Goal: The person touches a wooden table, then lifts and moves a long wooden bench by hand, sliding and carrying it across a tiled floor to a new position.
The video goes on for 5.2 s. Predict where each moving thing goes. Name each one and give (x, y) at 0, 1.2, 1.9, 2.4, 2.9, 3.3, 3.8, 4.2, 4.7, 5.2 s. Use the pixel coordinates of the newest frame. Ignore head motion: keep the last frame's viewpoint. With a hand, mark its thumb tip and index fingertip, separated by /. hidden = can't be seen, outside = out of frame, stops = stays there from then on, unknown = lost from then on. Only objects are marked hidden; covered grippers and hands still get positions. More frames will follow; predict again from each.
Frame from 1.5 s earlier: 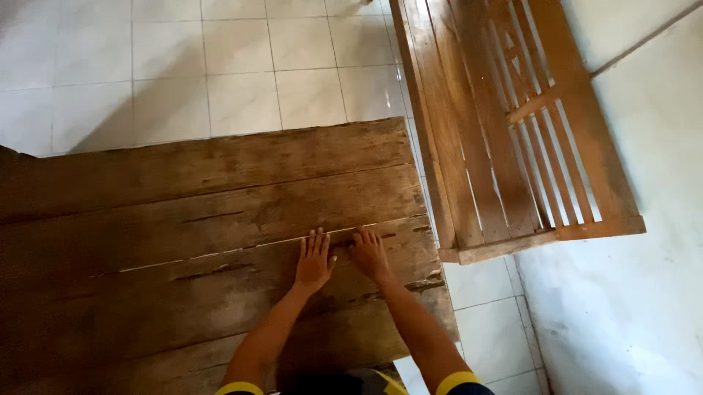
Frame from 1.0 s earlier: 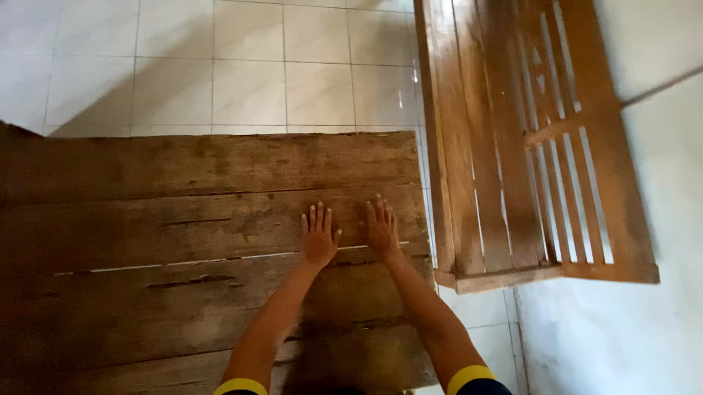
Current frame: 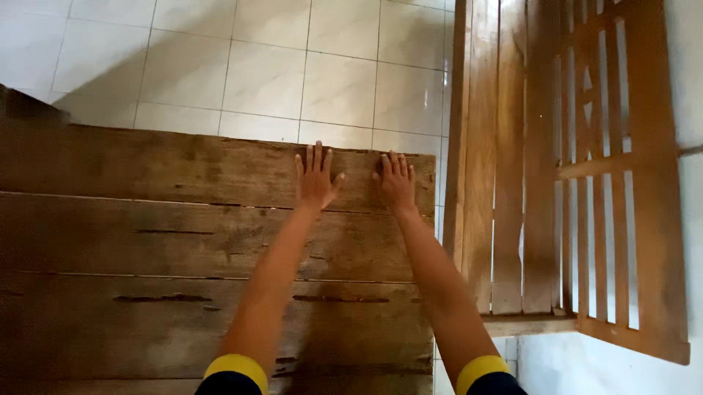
left hand: (343, 174)/(329, 149) (341, 168)/(324, 144) (342, 171)/(325, 145) (344, 197)/(329, 172) (334, 286)/(324, 255) (317, 336)/(308, 301) (302, 363)/(293, 326) (301, 363)/(293, 327) (298, 380)/(287, 341) (340, 391)/(330, 352)
right hand: (376, 174)/(386, 155) (377, 170)/(391, 152) (378, 171)/(392, 154) (374, 202)/(387, 180) (366, 296)/(383, 272) (359, 362)/(373, 333) (354, 381)/(368, 352) (352, 387)/(367, 359) outside/(365, 371) outside/(393, 381)

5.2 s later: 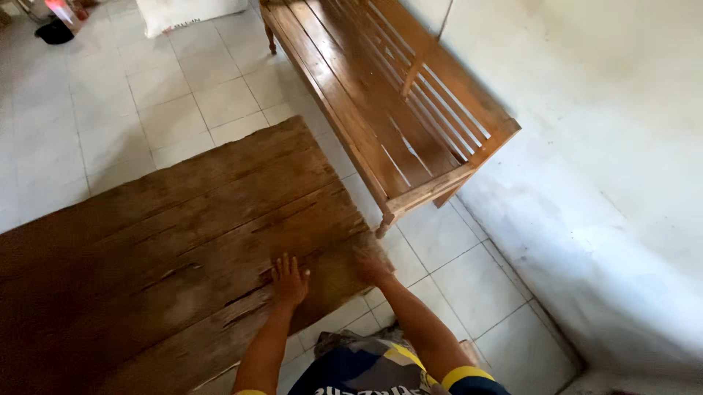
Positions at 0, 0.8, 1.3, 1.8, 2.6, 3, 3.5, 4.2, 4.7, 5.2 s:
left hand: (310, 266)/(293, 251) (376, 242)/(360, 226) (402, 234)/(392, 215) (396, 210)/(386, 192) (401, 176)/(388, 160) (411, 180)/(394, 168) (412, 202)/(394, 195) (416, 210)/(397, 204) (421, 225)/(402, 222) (423, 223)/(405, 214)
right hand: (352, 265)/(349, 248) (437, 240)/(431, 232) (463, 241)/(459, 233) (460, 203)/(455, 196) (446, 161)/(438, 151) (455, 152)/(448, 148) (448, 168)/(438, 162) (449, 170)/(441, 166) (444, 185)/(431, 180) (447, 192)/(433, 180)

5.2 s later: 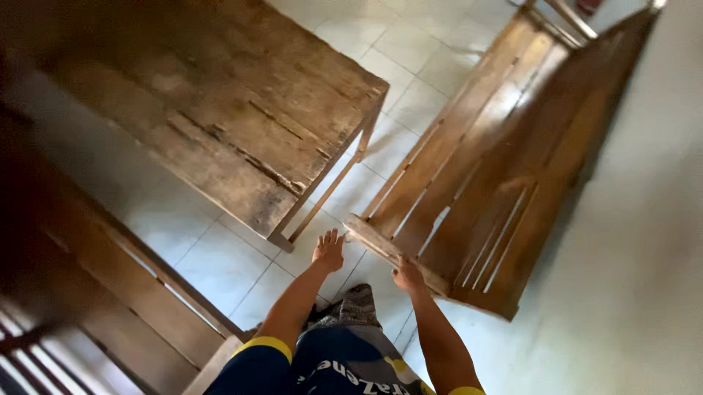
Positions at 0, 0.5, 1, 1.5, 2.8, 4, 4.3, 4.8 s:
left hand: (339, 254)/(342, 233) (336, 264)/(341, 241) (345, 266)/(354, 247) (371, 258)/(379, 233) (378, 245)/(380, 241) (380, 247)/(379, 242) (380, 251)/(379, 247) (376, 255)/(376, 251)
right hand: (391, 269)/(399, 250) (378, 280)/(392, 259) (388, 296)/(400, 277) (408, 278)/(422, 260) (409, 275)/(415, 253) (411, 282)/(416, 262) (411, 286)/(415, 267) (409, 289)/(413, 270)

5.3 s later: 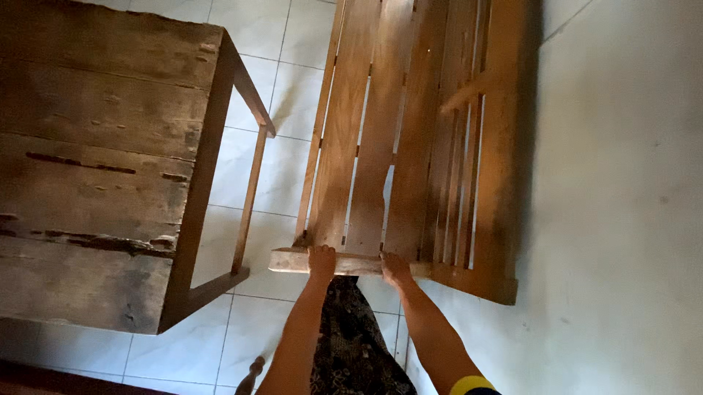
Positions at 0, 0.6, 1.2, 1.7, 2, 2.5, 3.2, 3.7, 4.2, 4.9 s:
left hand: (332, 255)/(331, 246) (332, 259)/(331, 248) (326, 271)/(328, 246) (325, 293)/(322, 262) (316, 275)/(310, 242) (308, 239)/(289, 209) (238, 216)/(236, 183) (213, 193)/(207, 162) (229, 145)/(229, 114) (281, 64)/(289, 44)
right hand: (384, 274)/(380, 250) (384, 270)/(379, 246) (378, 282)/(380, 250) (377, 295)/(380, 265) (366, 284)/(373, 248) (353, 231)/(356, 194) (281, 202)/(291, 167) (252, 180)/(263, 146) (271, 129)/(286, 99) (329, 71)/(350, 48)

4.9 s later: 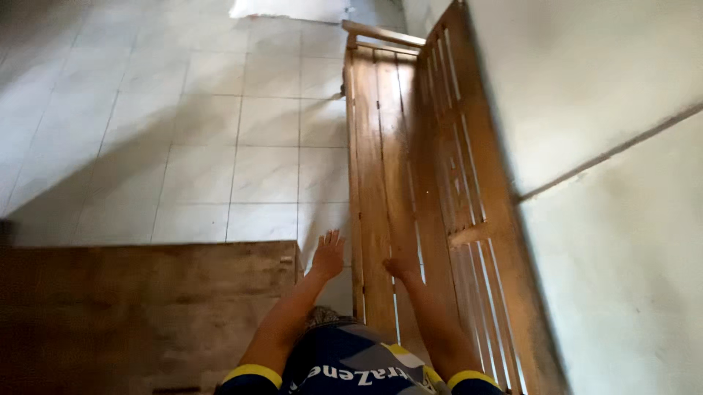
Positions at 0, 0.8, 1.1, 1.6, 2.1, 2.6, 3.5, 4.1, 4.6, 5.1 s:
left hand: (339, 254)/(341, 235) (341, 173)/(344, 156) (332, 149)/(334, 135) (312, 143)/(312, 129) (316, 102)/(317, 89) (325, 78)/(327, 65) (314, 24)/(322, 18) outside outside outside
right hand: (379, 256)/(390, 233) (388, 182)/(399, 166) (382, 159)/(391, 144) (368, 143)/(374, 130) (370, 109)/(376, 98) (367, 81)/(376, 72) (346, 23)/(357, 25) (368, 2)/(379, 3) outside/(388, 4) outside/(394, 9)

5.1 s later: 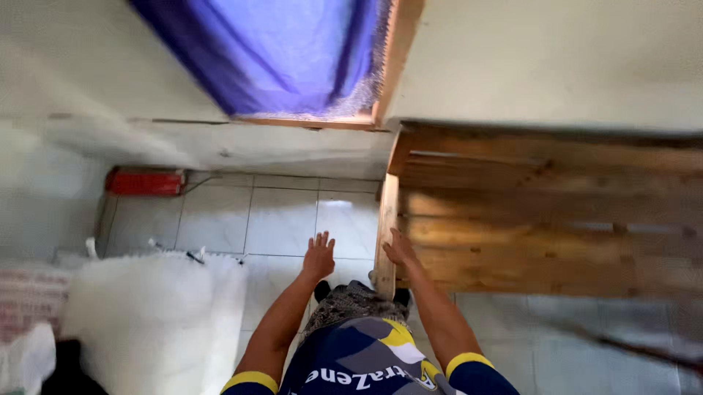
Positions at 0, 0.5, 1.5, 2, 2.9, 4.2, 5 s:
left hand: (330, 257)/(333, 236) (340, 245)/(347, 223) (382, 200)/(400, 194) (385, 206)/(401, 208) (372, 211)/(407, 212) (386, 211)/(397, 212) (386, 214)/(398, 214)
right hand: (379, 241)/(390, 223) (382, 244)/(398, 228) (411, 228)/(431, 228) (391, 242)/(414, 246) (378, 238)/(408, 239) (390, 237)/(394, 244) (391, 236)/(397, 244)

